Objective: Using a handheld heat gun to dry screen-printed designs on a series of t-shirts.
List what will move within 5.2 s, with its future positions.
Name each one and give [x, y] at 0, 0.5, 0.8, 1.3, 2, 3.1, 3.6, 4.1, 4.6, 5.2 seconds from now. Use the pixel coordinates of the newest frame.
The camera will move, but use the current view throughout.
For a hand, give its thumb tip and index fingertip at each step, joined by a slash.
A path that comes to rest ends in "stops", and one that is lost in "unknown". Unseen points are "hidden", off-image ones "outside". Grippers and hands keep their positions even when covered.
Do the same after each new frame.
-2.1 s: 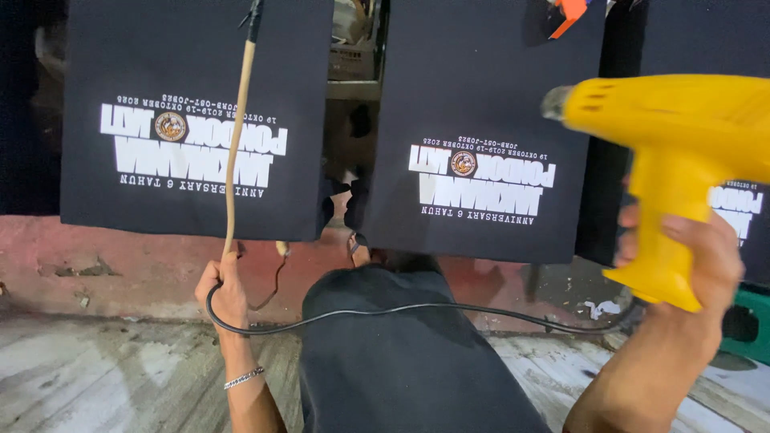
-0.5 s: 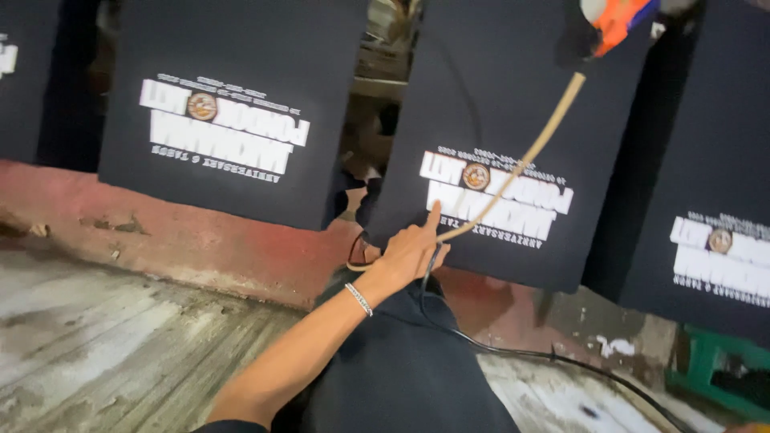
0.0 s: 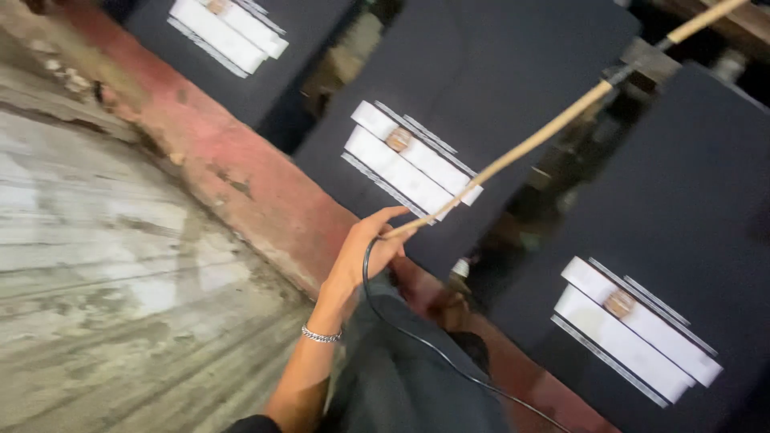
yellow heat gun: hidden [460, 164] [373, 162] [338, 123] [321, 121] hidden [321, 134] [319, 108] [325, 125] [329, 124]
beige and black power cable: [427, 220] [286, 100] [236, 97] [213, 60] [230, 66] [259, 56] [234, 56] [241, 63] stops
left hand: [408, 234]/[410, 212] [247, 117]/[248, 118] [220, 108]/[217, 112] [205, 67]/[180, 83] [221, 75]/[199, 92] [236, 70]/[222, 92] [214, 71]/[186, 81] [227, 75]/[205, 95] stops

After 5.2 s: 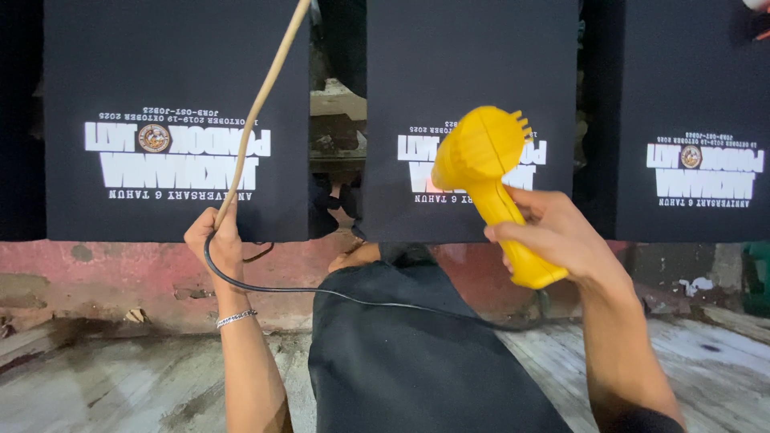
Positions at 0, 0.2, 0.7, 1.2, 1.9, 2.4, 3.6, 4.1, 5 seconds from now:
yellow heat gun: [485, 178] [491, 156] [499, 159] [508, 164] [518, 164] [534, 183] [547, 187] [570, 190] [578, 174]
right hand: [484, 231]/[483, 203] [484, 215]/[487, 183] [492, 217]/[495, 188] [504, 217]/[506, 185] [513, 219]/[513, 192] [529, 232]/[529, 203] [543, 236]/[540, 204] [555, 243]/[560, 207] [562, 225]/[562, 197]

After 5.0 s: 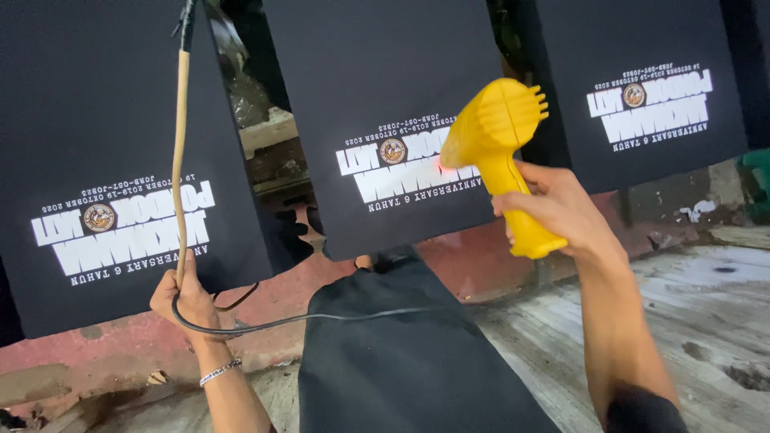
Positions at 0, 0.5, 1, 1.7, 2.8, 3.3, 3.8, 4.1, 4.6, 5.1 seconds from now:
yellow heat gun: [497, 150] [504, 149] [503, 140] [517, 150] [541, 120] [545, 95] [519, 117] [519, 117] [510, 105] [486, 127]
beige and black power cable: [182, 235] [203, 231] [224, 227] [220, 231] [222, 227] [224, 224] [225, 224] [224, 225] [224, 224] [223, 218]
left hand: [188, 257]/[193, 297] [211, 254]/[215, 292] [230, 248]/[231, 287] [234, 250]/[235, 287] [230, 250]/[231, 288] [232, 247]/[222, 290] [232, 248]/[227, 290] [231, 247]/[235, 285] stops
right hand: [490, 205]/[493, 174] [494, 202]/[501, 169] [499, 197]/[502, 163] [520, 204]/[521, 165] [538, 167]/[536, 145] [544, 148]/[538, 143] [530, 166]/[524, 152] [525, 165]/[523, 137] [510, 161]/[508, 131] [501, 177]/[494, 141]

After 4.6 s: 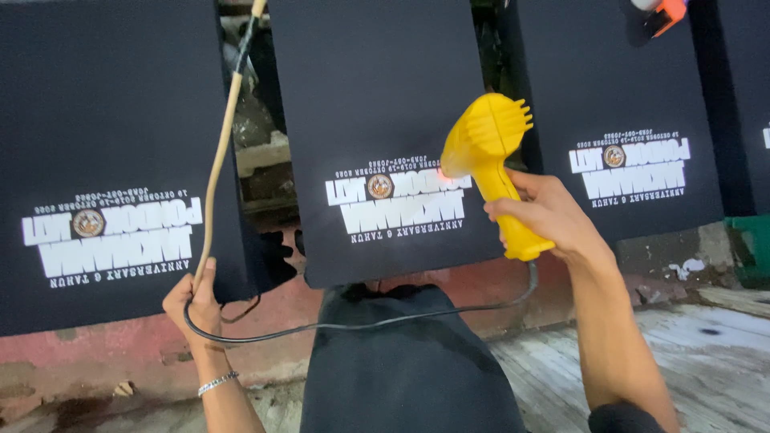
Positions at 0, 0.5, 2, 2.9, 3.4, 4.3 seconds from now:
yellow heat gun: [487, 160] [463, 178] [425, 167] [381, 189] [362, 178] [343, 199]
beige and black power cable: [208, 238] [208, 232] [208, 233] [205, 239] [208, 236] [169, 235]
left hand: [210, 261]/[207, 301] [210, 261]/[208, 299] [210, 261]/[206, 301] [206, 261]/[204, 299] [208, 262]/[205, 295] [168, 269]/[156, 308]
right hand: [482, 212]/[486, 183] [472, 226]/[471, 190] [432, 215]/[432, 178] [394, 232]/[389, 198] [376, 224]/[371, 191] [351, 238]/[356, 207]

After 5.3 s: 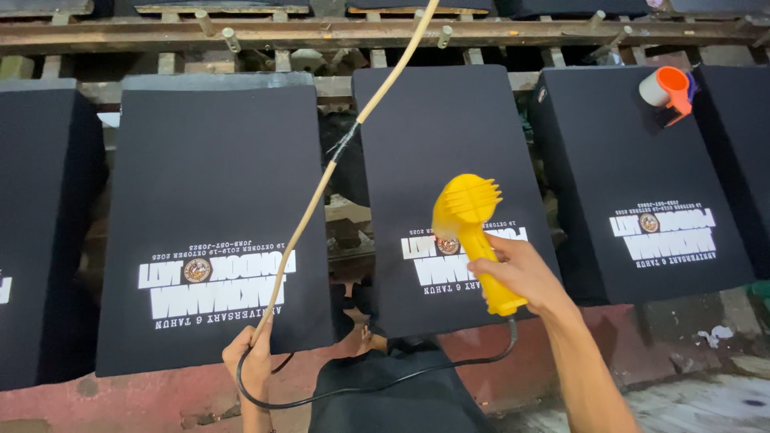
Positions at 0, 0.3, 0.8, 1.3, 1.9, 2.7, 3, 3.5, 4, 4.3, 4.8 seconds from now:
yellow heat gun: [470, 231] [444, 231] [455, 231] [490, 225] [551, 221] [536, 220] [542, 220] [578, 213] [489, 220] [508, 271] [480, 302]
beige and black power cable: [280, 274] [280, 273] [283, 274] [283, 275] [332, 273] [338, 269] [337, 267] [338, 261] [336, 267] [337, 271] [291, 273]
left hand: [269, 320]/[251, 355] [270, 321]/[250, 354] [272, 319]/[251, 355] [272, 319]/[255, 354] [327, 311]/[309, 346] [338, 307]/[328, 346] [338, 307]/[329, 346] [339, 306]/[329, 344] [338, 307]/[331, 344] [339, 306]/[333, 340] [288, 311]/[277, 349]
right hand: [469, 265]/[465, 254] [448, 267]/[445, 253] [460, 264]/[455, 254] [492, 260]/[485, 247] [551, 252]/[543, 249] [549, 254]/[530, 243] [555, 254]/[536, 240] [587, 245]/[573, 237] [506, 255]/[490, 239] [533, 308]/[505, 276] [497, 345]/[481, 309]

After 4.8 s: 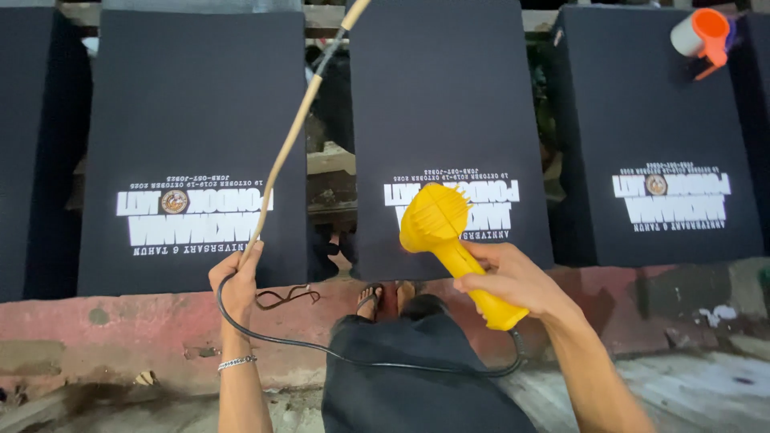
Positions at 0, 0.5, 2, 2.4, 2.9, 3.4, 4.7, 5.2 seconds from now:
yellow heat gun: [446, 243] [441, 249] [563, 248] [584, 246] [452, 250] [488, 206] hidden hidden
beige and black power cable: [265, 207] [274, 205] [273, 217] [270, 206] [267, 206] [267, 209] [99, 252] outside
left hand: [260, 244]/[247, 279] [261, 249]/[247, 284] [268, 251]/[244, 285] [264, 250]/[246, 284] [264, 246]/[249, 282] [260, 248]/[249, 281] [77, 282]/[72, 308] outside
right hand: [455, 284]/[448, 252] [435, 291]/[440, 262] [549, 285]/[545, 273] [567, 280]/[563, 270] [458, 290]/[445, 267] [481, 248]/[483, 233] unknown

